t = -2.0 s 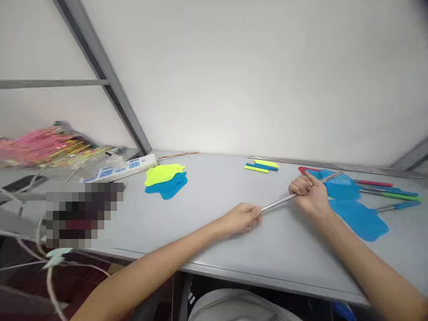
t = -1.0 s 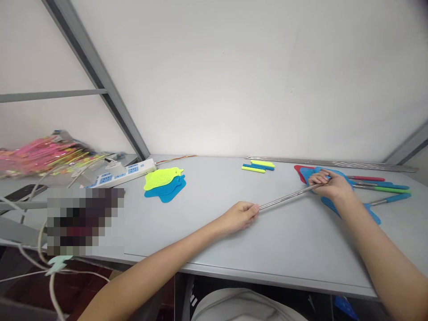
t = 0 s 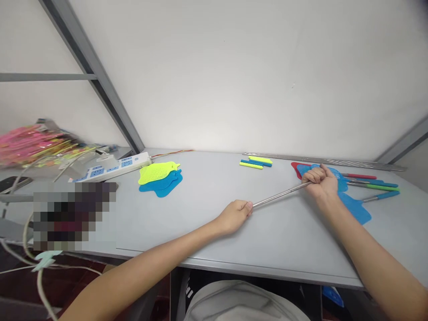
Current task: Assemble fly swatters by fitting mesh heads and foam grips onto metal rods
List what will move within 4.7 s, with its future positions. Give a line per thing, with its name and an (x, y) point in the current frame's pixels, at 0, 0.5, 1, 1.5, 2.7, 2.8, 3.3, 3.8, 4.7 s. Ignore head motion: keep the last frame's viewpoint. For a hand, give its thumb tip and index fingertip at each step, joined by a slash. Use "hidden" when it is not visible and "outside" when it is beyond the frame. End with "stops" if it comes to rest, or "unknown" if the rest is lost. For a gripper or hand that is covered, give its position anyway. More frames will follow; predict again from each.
telescopic metal rod: (281, 194) (281, 194) (277, 197) (276, 197) (280, 193) (280, 192) (271, 189) (267, 194) (264, 198)
left hand: (255, 202)/(247, 217) (257, 203)/(247, 219) (258, 204)/(247, 221) (257, 203)/(247, 219) (259, 202)/(257, 216) (257, 199)/(256, 213) (234, 209)/(251, 199) (246, 201)/(245, 205) (247, 204)/(246, 207)
right hand: (326, 162)/(322, 164) (324, 161)/(324, 172) (309, 166)/(312, 179) (307, 167)/(311, 181) (317, 164)/(311, 163) (318, 164)/(310, 162) (309, 164)/(302, 161) (299, 167)/(293, 164) (293, 173)/(286, 171)

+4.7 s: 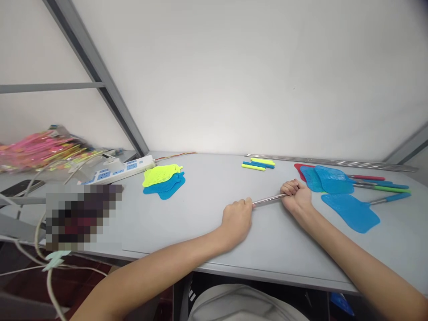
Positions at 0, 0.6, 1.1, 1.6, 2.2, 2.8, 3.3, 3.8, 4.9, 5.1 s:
telescopic metal rod: (267, 200) (271, 199) (275, 198) (277, 199) (270, 202) (270, 203) (268, 198) (268, 202) (262, 183) (258, 180)
left hand: (249, 206)/(248, 210) (259, 209)/(254, 211) (258, 208)/(251, 215) (257, 210)/(252, 217) (253, 210)/(251, 216) (257, 209)/(252, 217) (253, 199)/(250, 213) (252, 205)/(250, 214) (241, 183)/(241, 194) (236, 178)/(237, 187)
right hand: (296, 174)/(289, 172) (295, 170)/(292, 172) (308, 168)/(303, 167) (310, 169)/(303, 167) (303, 175)/(298, 176) (296, 175)/(299, 185) (293, 172)/(290, 175) (296, 177)/(290, 177) (282, 167)/(285, 178) (276, 172)/(281, 185)

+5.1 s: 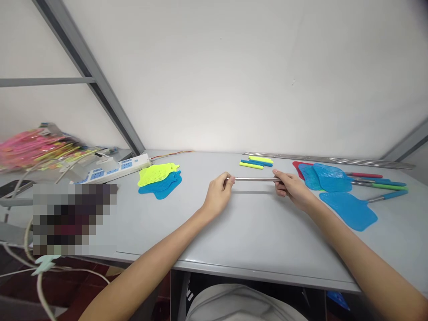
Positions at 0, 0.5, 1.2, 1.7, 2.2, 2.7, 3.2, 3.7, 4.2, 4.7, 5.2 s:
telescopic metal rod: (255, 179) (251, 181) (261, 170) (257, 173) (255, 176) (254, 176) (254, 177) (254, 174) (253, 177) (253, 177) (251, 182)
neon yellow mesh swatter head: (156, 173) (156, 173) (156, 173) (156, 173) (154, 171) (174, 162) (204, 168) (212, 173) (215, 176) (217, 178) (210, 178)
left hand: (233, 177)/(234, 186) (231, 180)/(234, 180) (235, 182)/(235, 180) (179, 165)/(169, 158) (171, 169)/(168, 167) (179, 158)/(184, 157) (205, 163)/(212, 163) (215, 169)/(221, 171) (225, 174)/(229, 170) (230, 180)/(233, 174) (228, 184)/(230, 183)
right hand: (274, 170)/(279, 183) (267, 180)/(272, 187) (274, 173)/(271, 179) (272, 175)/(270, 181) (270, 177)/(268, 183) (270, 177)/(268, 184) (269, 178)/(269, 184) (270, 176)/(269, 183) (271, 176)/(267, 184) (271, 174)/(268, 181) (268, 177)/(269, 186)

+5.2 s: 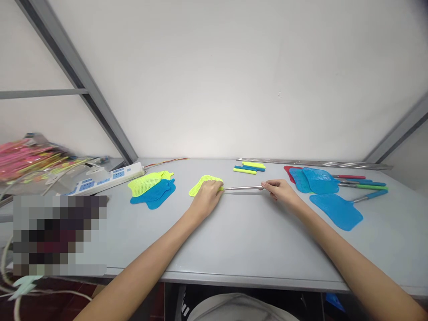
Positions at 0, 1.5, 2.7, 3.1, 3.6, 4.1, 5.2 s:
telescopic metal rod: (245, 188) (246, 188) (255, 193) (256, 186) (253, 187) stops
neon yellow mesh swatter head: (204, 185) (205, 189) (212, 194) (211, 192) stops
left hand: (223, 190)/(225, 190) (201, 175)/(203, 175) (215, 181)/(221, 187) (217, 184)/(220, 181) stops
right hand: (261, 182)/(263, 191) (262, 184)/(261, 190) (270, 178)/(266, 180) (272, 176)/(267, 178) (267, 180)/(265, 186) (262, 186)/(262, 191) (267, 188)/(266, 195)

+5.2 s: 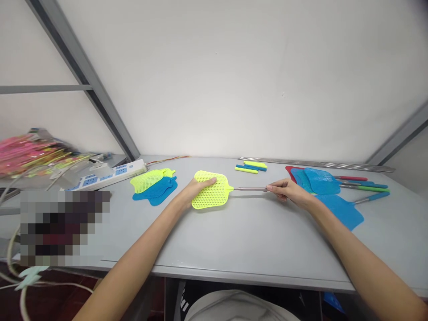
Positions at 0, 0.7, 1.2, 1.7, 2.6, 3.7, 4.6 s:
neon yellow mesh swatter head: (211, 190) (211, 192) (212, 192) (209, 187) (198, 202) stops
neon yellow foam grip: (247, 170) (247, 170) (247, 170) (247, 170) (247, 170) (258, 174) (271, 174)
left hand: (218, 179)/(219, 182) (219, 183)/(219, 185) (221, 184)/(220, 184) (210, 170)/(210, 171) (233, 198)/(232, 204) (234, 195)/(229, 203) (233, 192)/(227, 202)
right hand: (269, 188)/(267, 194) (265, 190)/(262, 198) (266, 190)/(264, 198) (265, 187)/(261, 195) (263, 180)/(257, 186) (265, 167)/(261, 167) (271, 166)/(267, 166)

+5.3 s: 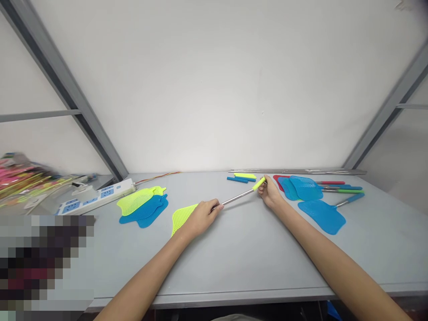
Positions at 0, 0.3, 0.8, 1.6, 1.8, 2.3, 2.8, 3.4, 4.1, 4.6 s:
telescopic metal rod: (237, 197) (235, 195) (232, 198) (241, 212) (239, 214) (239, 215) (237, 218) (236, 215) (234, 211) (237, 217)
neon yellow mesh swatter head: (187, 222) (184, 222) (184, 225) (199, 255) (198, 259) (197, 260) (195, 267) (196, 259) (189, 237) (191, 246)
neon yellow foam grip: (259, 184) (257, 182) (244, 191) (254, 199) (252, 200) (251, 203) (248, 207) (248, 204) (250, 203) (251, 209)
left hand: (223, 205)/(217, 215) (220, 204)/(215, 214) (221, 205)/(217, 215) (236, 220)/(231, 227) (236, 221)/(232, 228) (235, 220)/(231, 229) (236, 219)/(229, 234) (236, 218)/(233, 229) (231, 218)/(229, 223) (234, 222)/(232, 229)
right hand: (261, 176)/(258, 176) (261, 174)/(258, 173) (251, 180)/(246, 180) (261, 180)/(255, 178) (260, 181)/(253, 179) (258, 185)/(252, 183) (257, 187)/(251, 186) (257, 182)/(253, 186) (260, 176)/(256, 179) (253, 181)/(247, 181)

